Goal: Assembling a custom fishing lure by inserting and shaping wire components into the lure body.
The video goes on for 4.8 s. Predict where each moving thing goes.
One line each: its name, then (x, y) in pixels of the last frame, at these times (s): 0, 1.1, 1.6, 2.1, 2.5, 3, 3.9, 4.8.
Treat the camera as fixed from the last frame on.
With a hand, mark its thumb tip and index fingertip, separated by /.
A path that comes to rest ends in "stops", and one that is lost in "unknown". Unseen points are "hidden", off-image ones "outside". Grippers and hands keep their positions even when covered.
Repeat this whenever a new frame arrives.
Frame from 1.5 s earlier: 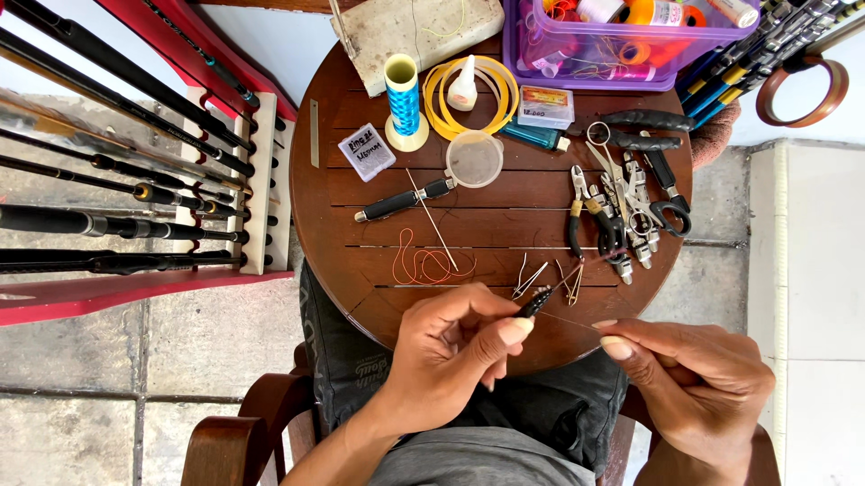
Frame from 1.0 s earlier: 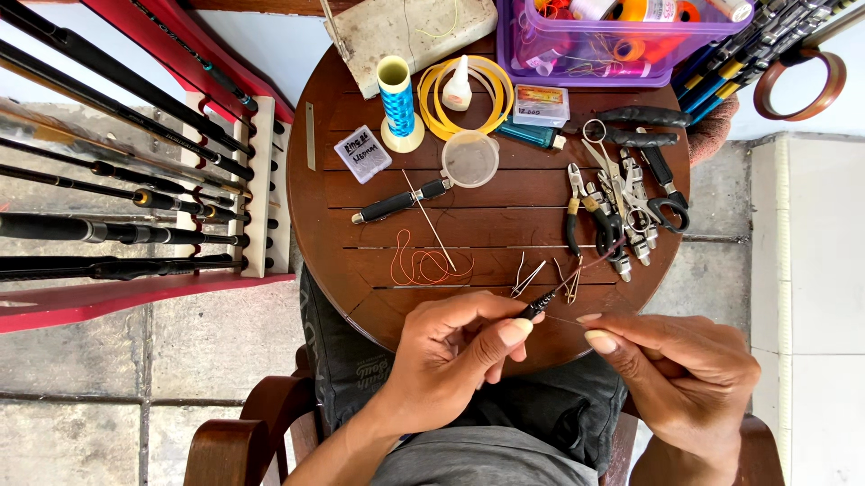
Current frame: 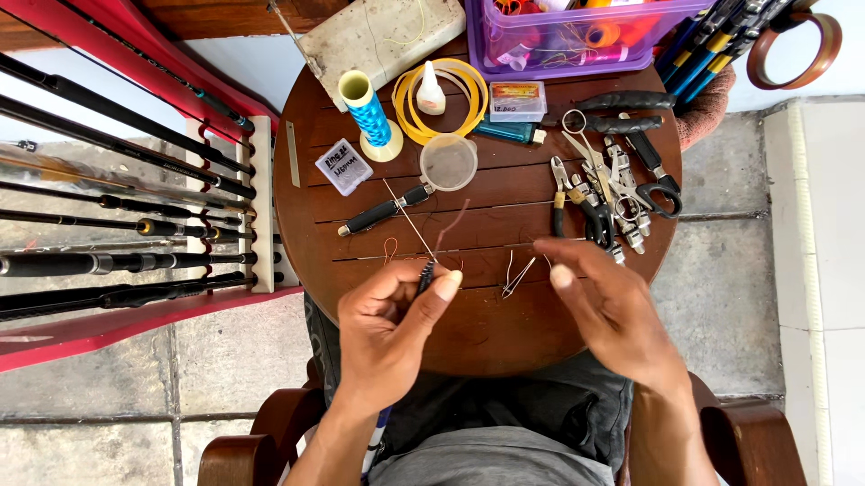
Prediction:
black telescopic fishing rod with red cord tip: (426, 278) (384, 273) (392, 271) (395, 271) (402, 270) (409, 277) (405, 278) (388, 297)
thin wooden stick: (409, 219) (425, 211) (503, 209) (501, 210) (504, 245) (483, 301) (509, 299) (422, 224)
left hand: (452, 285)/(449, 283) (409, 278)/(408, 273) (417, 275)/(417, 272) (422, 274)/(419, 272) (425, 270)/(425, 270) (431, 271)/(428, 269) (425, 272)/(423, 272) (411, 297)/(410, 288)
right hand: (556, 279)/(538, 252) (442, 231)/(444, 229) (499, 207)/(504, 208) (492, 206)/(495, 206) (525, 264)/(530, 254) (492, 317)/(508, 307) (507, 311)/(522, 300) (424, 235)/(440, 236)

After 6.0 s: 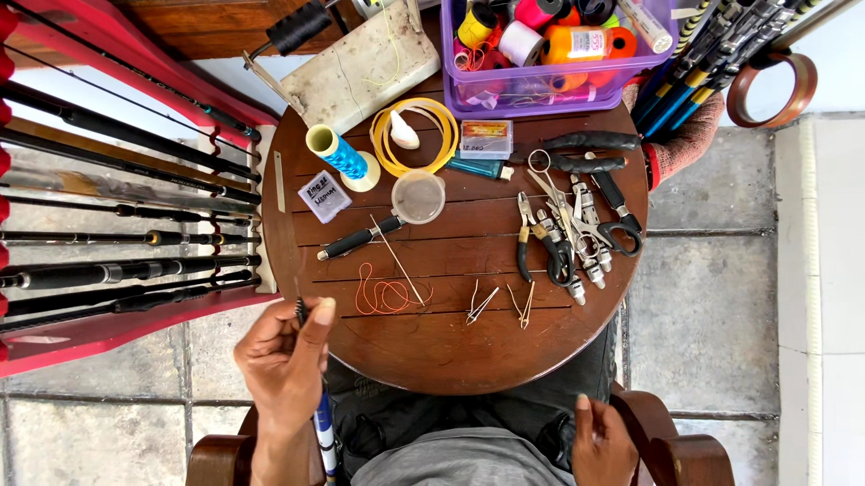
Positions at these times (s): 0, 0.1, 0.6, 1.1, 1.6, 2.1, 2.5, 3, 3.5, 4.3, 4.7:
black telescopic fishing rod with red cord tip: (303, 316) (320, 321) (336, 356) (371, 341) (404, 371) (404, 393) (406, 402) (400, 406) (395, 403) (401, 407) (396, 412)
gold nail clipper: (522, 306) (522, 306) (522, 306) (523, 307) (487, 338) (498, 368) (497, 346) (509, 360) (554, 364) (474, 400) (471, 401)
left hand: (325, 312)/(325, 308) (341, 320)/(339, 314) (363, 349)/(355, 343) (392, 335)/(390, 331) (422, 374)/(420, 376) (427, 401)/(423, 378) (426, 417)/(417, 376) (432, 423)/(426, 393) (424, 415)/(427, 411) (429, 432)/(424, 429) (425, 437)/(418, 438)
right hand: (585, 400)/(585, 414) (584, 386)/(586, 380) (507, 316)/(519, 305) (514, 320)/(524, 306) (489, 360)/(472, 359) (454, 382)/(485, 387) (486, 368)/(485, 382) (514, 373)/(485, 372) (563, 395)/(542, 393) (450, 463)/(482, 453) (444, 463)/(477, 464)

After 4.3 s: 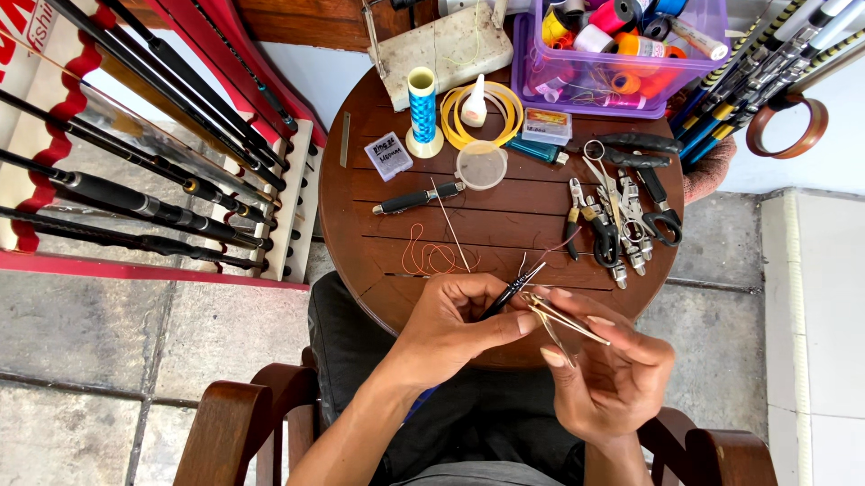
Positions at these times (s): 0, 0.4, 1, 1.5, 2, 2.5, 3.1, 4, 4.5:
black telescopic fishing rod with red cord tip: (504, 297) (501, 299) (503, 298) (503, 299) (503, 294) (481, 272) (318, 227) (269, 232) (333, 267)
gold nail clipper: (557, 323) (552, 325) (550, 328) (549, 326) (566, 316) (556, 304) stops
left hand: (536, 321)/(526, 322) (534, 321)/(523, 326) (533, 321)/(517, 331) (534, 319)/(520, 329) (536, 315)/(531, 317) (522, 286)/(517, 275) (354, 233)/(350, 229) (307, 234)/(301, 227) (375, 280)/(369, 267)
right hand: (554, 354)/(601, 331) (546, 356)/(598, 340) (546, 355)/(590, 340) (546, 352)/(590, 338) (564, 340)/(604, 321) (535, 286)/(560, 281) (599, 354)/(582, 362) (639, 340)/(635, 385) (644, 324)/(634, 314)

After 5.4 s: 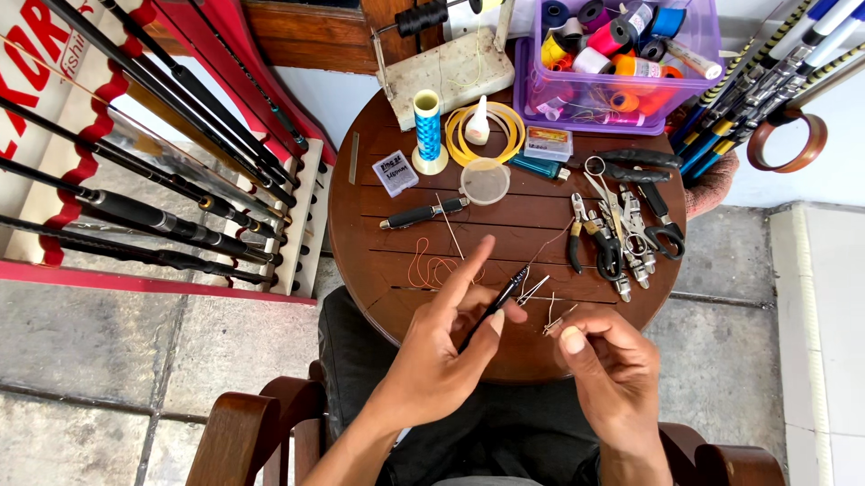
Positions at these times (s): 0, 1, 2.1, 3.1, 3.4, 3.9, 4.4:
black telescopic fishing rod with red cord tip: (497, 302) (520, 309) (532, 299) (518, 300) (512, 309) (512, 309) (524, 302)
left hand: (504, 318)/(495, 239) (483, 364)/(480, 349) (521, 328)/(529, 298) (523, 318)/(515, 276) (528, 320)/(507, 270) (523, 317)/(517, 287) (521, 321)/(525, 282)
right hand: (567, 335)/(559, 335) (572, 275)/(565, 279) (560, 306)/(551, 311) (563, 315)/(555, 308) (542, 316)/(545, 310) (535, 311)/(541, 310) (542, 329)/(560, 295)

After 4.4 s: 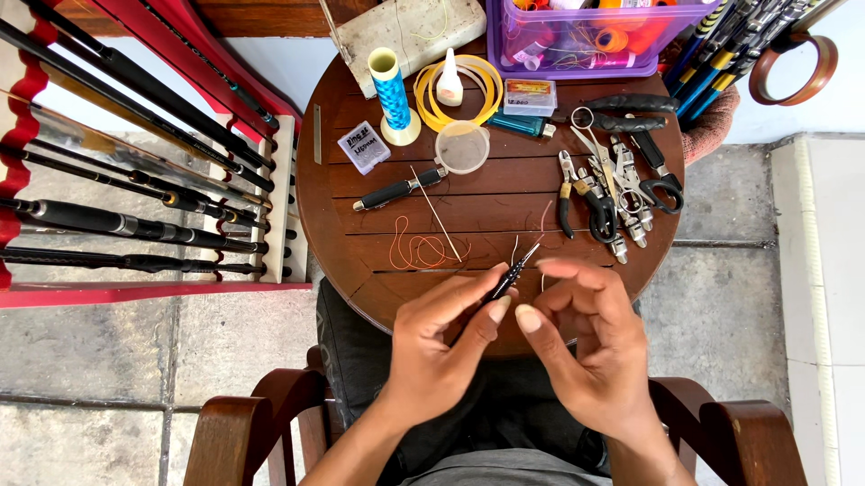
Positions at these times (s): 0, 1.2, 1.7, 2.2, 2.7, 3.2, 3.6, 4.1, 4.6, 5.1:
black telescopic fishing rod with red cord tip: (501, 286) (520, 295) (523, 290) (521, 291) (522, 287) (520, 286) (517, 284) (523, 285) (525, 288) (526, 293)
left hand: (500, 308)/(501, 265) (517, 323)/(510, 294) (504, 300)/(504, 288) (499, 296)/(501, 286) (502, 294)/(507, 289) (498, 292)/(503, 287) (497, 291)/(502, 283) (502, 289)/(508, 284) (500, 295)/(506, 289) (502, 299)/(508, 293)
right hand: (524, 314)/(542, 275) (531, 301)/(535, 286) (536, 299)/(542, 289) (545, 298)/(549, 304) (553, 302)/(555, 306) (551, 302)/(555, 303) (553, 299)/(557, 299) (557, 302)/(559, 303) (551, 312)/(548, 305) (552, 315)/(551, 306)

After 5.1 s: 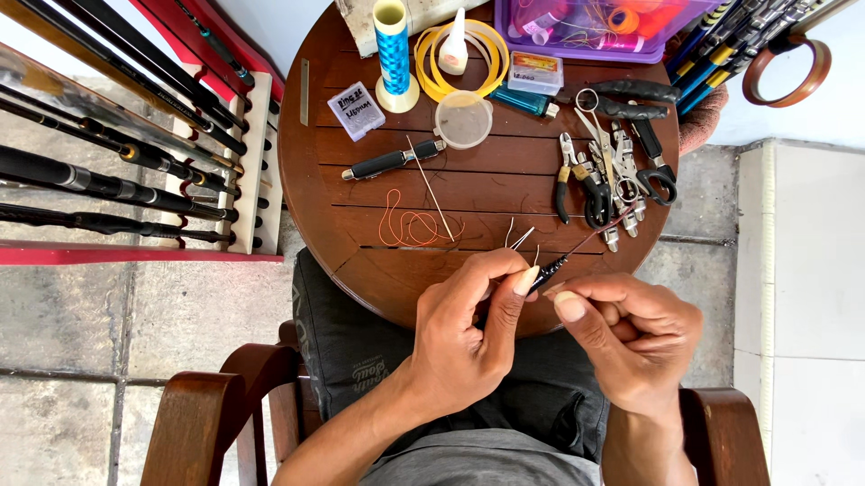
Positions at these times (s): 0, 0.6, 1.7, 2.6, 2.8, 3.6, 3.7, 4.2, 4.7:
black telescopic fishing rod with red cord tip: (545, 275) (542, 276) (542, 281) (507, 241) (510, 240) (517, 250) (518, 249) (506, 262) (510, 261)
left hand: (520, 281)/(524, 275) (518, 282)/(521, 273) (526, 288)/(509, 274) (498, 268)/(497, 231) (494, 266)/(503, 230) (504, 274)/(516, 247) (500, 273)/(517, 249) (519, 282)/(517, 261) (521, 284)/(511, 262)
right hand: (562, 300)/(560, 290) (560, 301)/(557, 289) (546, 293)/(553, 278) (607, 283)/(610, 289) (612, 281)/(616, 286) (630, 286)/(635, 285) stops

